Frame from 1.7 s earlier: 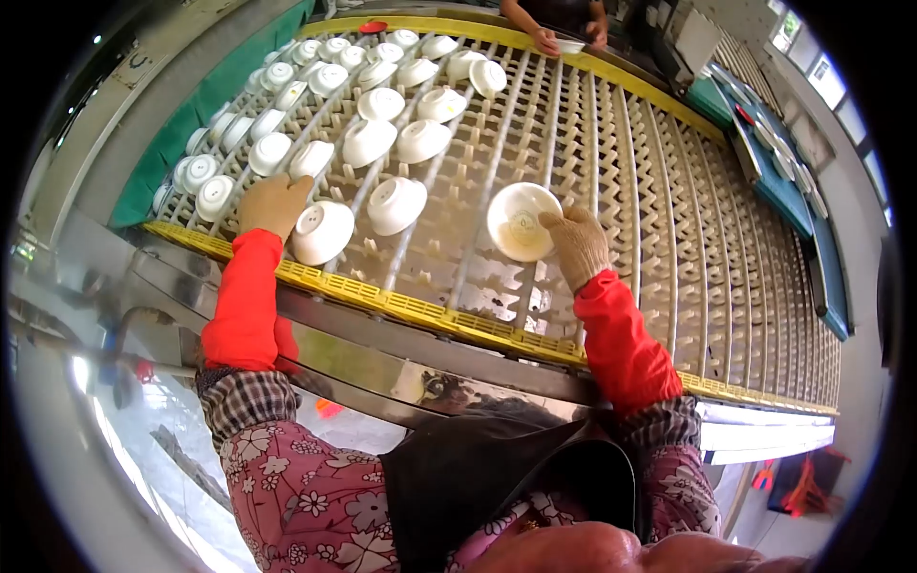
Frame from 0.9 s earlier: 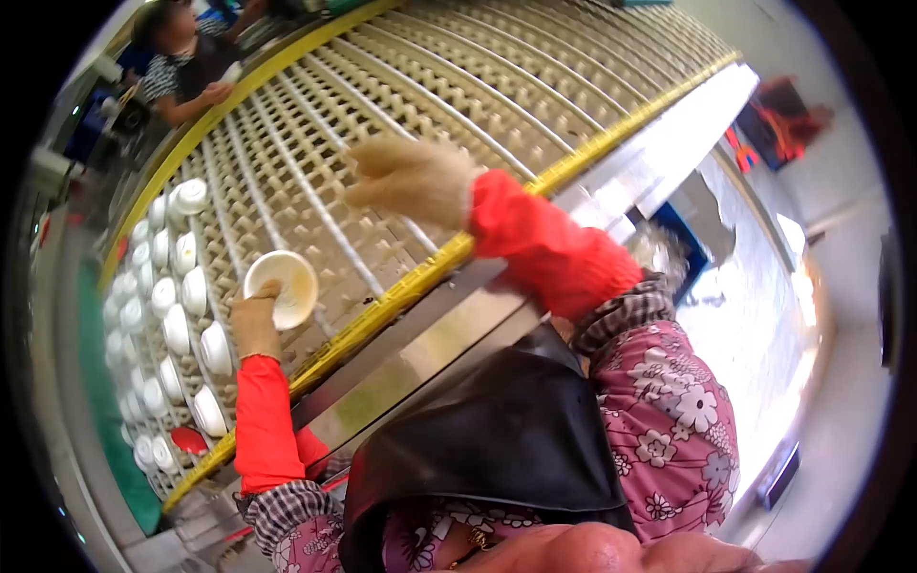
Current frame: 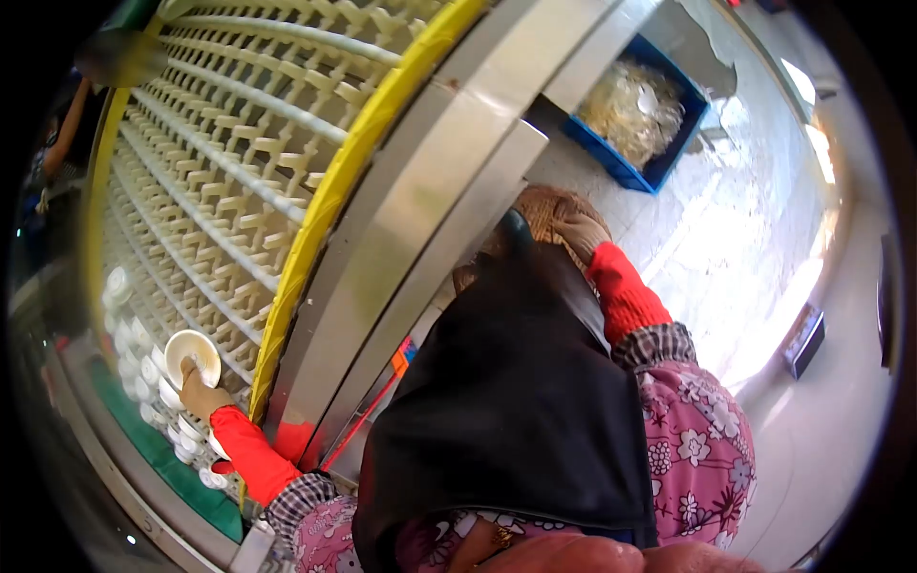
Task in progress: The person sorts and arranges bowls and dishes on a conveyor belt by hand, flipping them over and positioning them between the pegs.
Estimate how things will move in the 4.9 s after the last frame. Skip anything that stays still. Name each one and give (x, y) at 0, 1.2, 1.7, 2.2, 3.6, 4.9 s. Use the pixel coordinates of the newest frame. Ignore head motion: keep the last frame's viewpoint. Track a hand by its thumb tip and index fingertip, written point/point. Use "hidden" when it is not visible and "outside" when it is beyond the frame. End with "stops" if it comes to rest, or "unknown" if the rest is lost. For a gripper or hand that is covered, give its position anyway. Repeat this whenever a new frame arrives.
white bowl with yellow residue: (192, 358) (212, 351) (214, 296) (260, 128) (274, 142) (299, 110)
wicker basket: (545, 229) hidden (571, 238) hidden hidden hidden
left hand: (189, 364)/(188, 357) (197, 347)/(199, 354) (197, 296)/(208, 298) (243, 142)/(241, 142) (246, 158)/(240, 131) (274, 116)/(268, 108)
right hand: (554, 230)/(559, 229) (598, 201)/(607, 196) (660, 87)/(674, 76) (291, 130)/(240, 132) (260, 146)/(248, 146) (273, 70)/(252, 72)

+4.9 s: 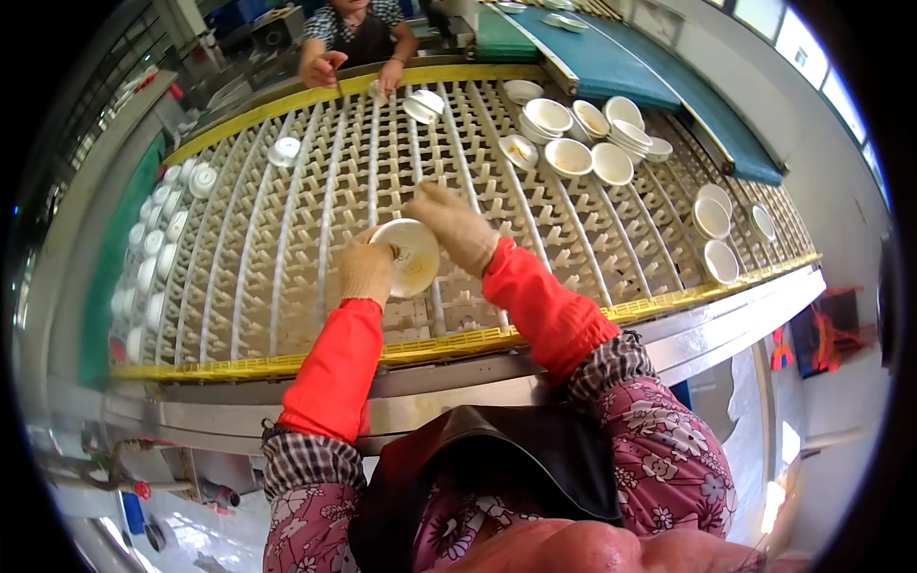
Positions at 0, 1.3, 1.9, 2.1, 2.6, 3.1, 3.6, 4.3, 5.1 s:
white bowl with yellow residue: (404, 258) (420, 222) (456, 221) (470, 224) (487, 244) (454, 218) (566, 232) (501, 238) (489, 266)
thin dark stick: hidden (437, 225) (468, 218) hidden hidden hidden hidden hidden hidden
left hand: (389, 246)/(390, 235) (406, 218)/(388, 199) (441, 217)/(434, 207) (471, 215)/(461, 209) (470, 235)/(468, 227) (422, 220)/(413, 188) (550, 221)/(553, 204) (489, 220)/(487, 208) (474, 246)/(489, 224)
right hand: (416, 220)/(405, 206) (459, 255)/(462, 258) (471, 255)/(467, 260) (464, 252)/(460, 241) (474, 301)/(470, 300) (502, 249)/(495, 232) (494, 267)/(489, 244) (538, 259)/(533, 263) (788, 293)/(795, 283)

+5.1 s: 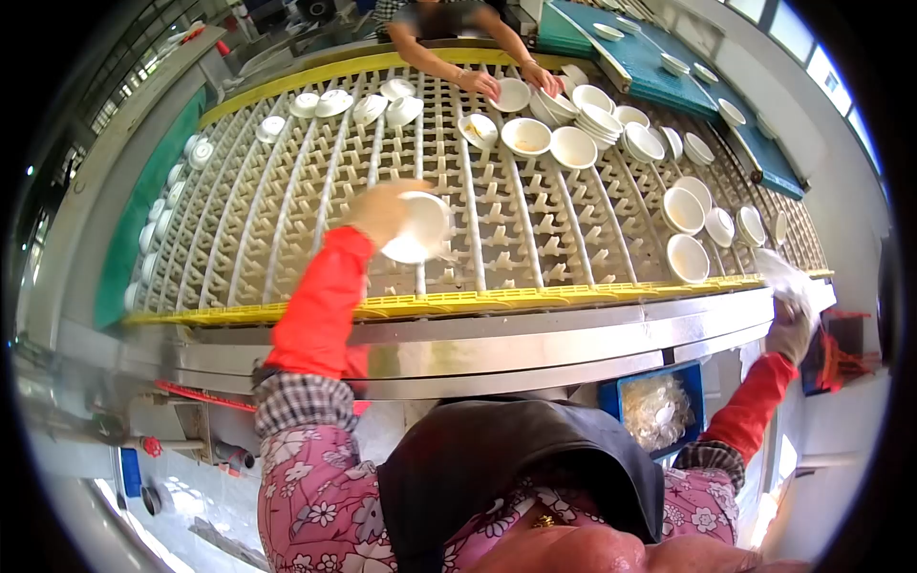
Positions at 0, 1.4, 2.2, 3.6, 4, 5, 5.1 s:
white bowl with yellow residue: (414, 226) (290, 239) stops
white bowl with orange stain: hidden (543, 163) (477, 198) (484, 214) stops
white bowl: hidden hidden hidden (437, 226) (423, 234) (387, 254) (387, 254)
white bowl: hidden (564, 217) (564, 217) (428, 136) (449, 174) stops
stained white bowl: (526, 136) (526, 136) (526, 136) (526, 136) (512, 137) (495, 183) (495, 183)
left hand: (404, 207)/(424, 187) (424, 228)/(413, 194) (461, 233)/(454, 227) (432, 203)/(426, 196) (454, 211)/(423, 202) (415, 176)/(383, 167) (488, 221)/(476, 199)
right hand: (789, 298)/(799, 289) (557, 146)/(546, 133) (626, 165)/(628, 160) (491, 151)/(480, 130) (514, 161)/(512, 148) (668, 225)/(674, 194) (666, 230)/(672, 203)

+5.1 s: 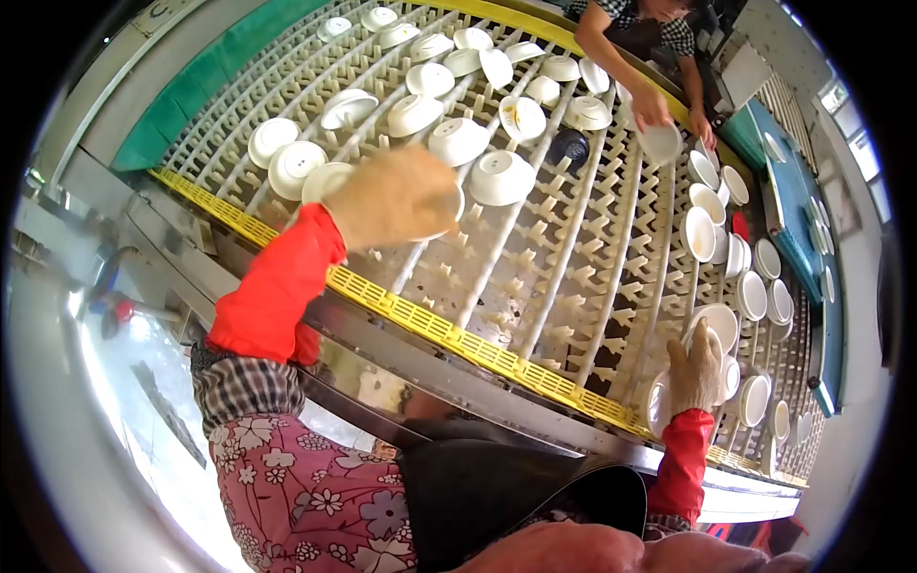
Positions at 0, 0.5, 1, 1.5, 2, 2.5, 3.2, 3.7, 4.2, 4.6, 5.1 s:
white bowl with orange stain: (437, 208) (387, 153) (393, 150) (389, 155) (389, 155) (389, 155) (389, 155) hidden hidden hidden hidden
white bowl: (714, 329) (644, 291) (446, 224) (482, 234) (524, 265) stops
white bowl: hidden hidden (719, 354) (719, 354) (688, 350) (588, 325) (494, 230) (490, 239) stops
white bowl: hidden hidden hidden (718, 327) (660, 280) (677, 267) (609, 200) (571, 203) stops
white bowl with orange stain: (661, 404) (661, 404) (661, 404) (661, 404) (661, 404) (661, 404) (661, 404) (661, 404) (624, 353) (522, 259) (536, 272)
white bowl: hidden hidden hidden (748, 399) (748, 399) (748, 399) (748, 399) (748, 399) (748, 399) (758, 392) (685, 274)
left hand: (446, 215)/(448, 182) (324, 144)/(319, 145) (439, 171)/(415, 143) (487, 241)/(489, 197) (666, 371)/(686, 346) (556, 311)/(580, 278) (493, 245)/(474, 226) (639, 382)/(663, 358) (621, 342)/(633, 320) (520, 256)/(488, 236) (561, 261)/(538, 257)
right hand: (675, 345)/(702, 320) (659, 281)/(666, 248) (651, 301)/(671, 264) (698, 328)/(699, 330) (676, 283)/(676, 262) (672, 313)/(691, 281) (613, 224)/(631, 194) (704, 391)/(728, 363) (709, 386)/(729, 358) (732, 386)/(743, 373) (716, 283)/(722, 254)

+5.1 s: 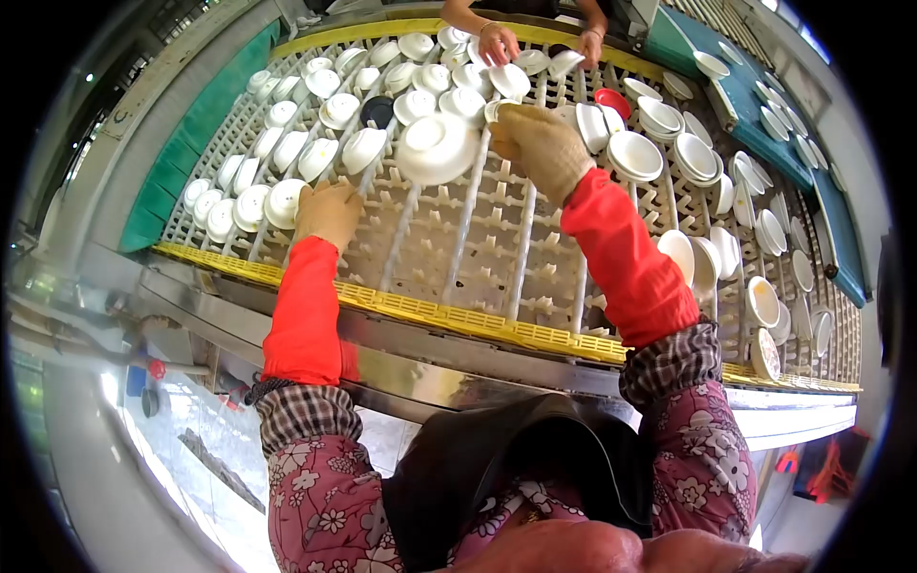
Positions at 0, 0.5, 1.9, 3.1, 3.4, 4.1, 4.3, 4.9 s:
white bowl: (437, 148) (402, 182) (399, 177) hidden hidden hidden hidden hidden
stained white bowl: (673, 261) (673, 261) (673, 261) (667, 249) (603, 241) (468, 253) stops
white bowl with brown sauce: hidden hidden hidden hidden (758, 346) (747, 346) (745, 343) (719, 336)
left hand: (357, 196)/(348, 202) (412, 204)/(394, 164) (403, 199)/(393, 195) (676, 280)/(654, 273) (596, 214)/(614, 195) (715, 333)/(704, 314) (743, 347)/(728, 330) (729, 303)/(722, 303)
right hand: (503, 139)/(499, 110) (617, 166)/(632, 169) (733, 287)/(745, 277) (736, 337)/(747, 326) (756, 321)/(760, 309) (741, 352)/(747, 325) (736, 342)/(749, 309) (707, 315)/(717, 280)

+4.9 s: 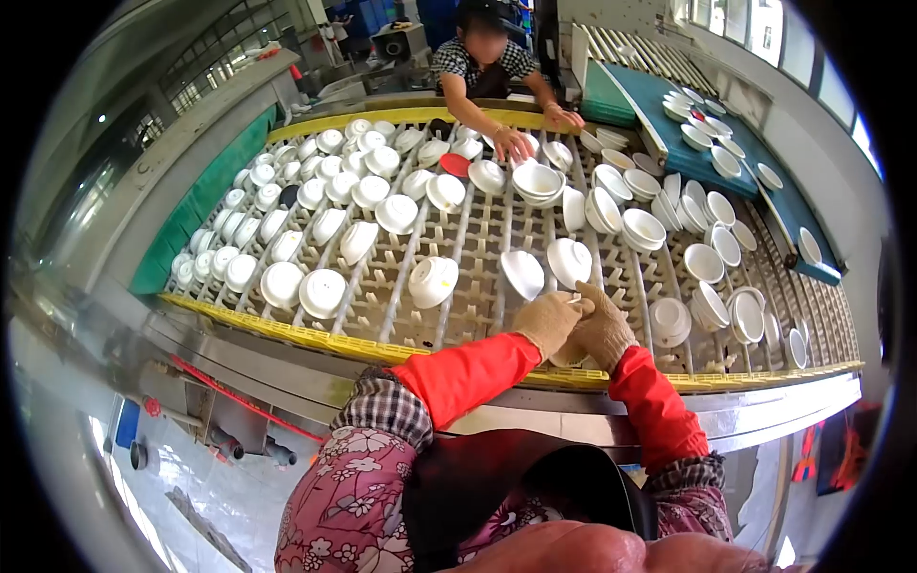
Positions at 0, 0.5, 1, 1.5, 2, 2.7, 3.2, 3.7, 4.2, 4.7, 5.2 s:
white bowl with brown sauce: (569, 341) (581, 285) (586, 273) (566, 283) (578, 305) (388, 279) (380, 282) stops
clear plastic wrap: hidden hidden hidden (563, 297) (614, 280) (833, 323) hidden hidden hidden hidden hidden
white bowl: hidden (546, 190) (546, 190) (546, 190) (546, 190) (546, 190) (548, 186) (483, 213) (491, 218) stops
white bowl: hidden hidden hidden (644, 231) (644, 231) (644, 231) (644, 231) (649, 274) (554, 206) (546, 217) (546, 217)
stained white bowl: hidden hidden hidden hidden (604, 210) (604, 210) (604, 210) (604, 210) (604, 210) (596, 208) (602, 302)
left hand: (580, 305)/(580, 309) (590, 284)/(574, 275) (589, 282)/(586, 258) (564, 274)/(563, 267) (561, 292)/(553, 289) (397, 283)/(385, 264) (550, 200)/(544, 189) (471, 220)/(473, 184) (471, 236)/(449, 234) (519, 262)/(526, 242) (537, 253)/(523, 240)
right hand: (561, 325)/(574, 287) (571, 281)/(578, 264) (549, 320)/(541, 303) (577, 346)/(573, 338) (619, 298)/(618, 284) (827, 340)/(819, 323) (660, 249)/(669, 219) (657, 275)/(653, 276) (591, 226)/(587, 205) (586, 232)/(590, 214) (605, 305)/(605, 309)

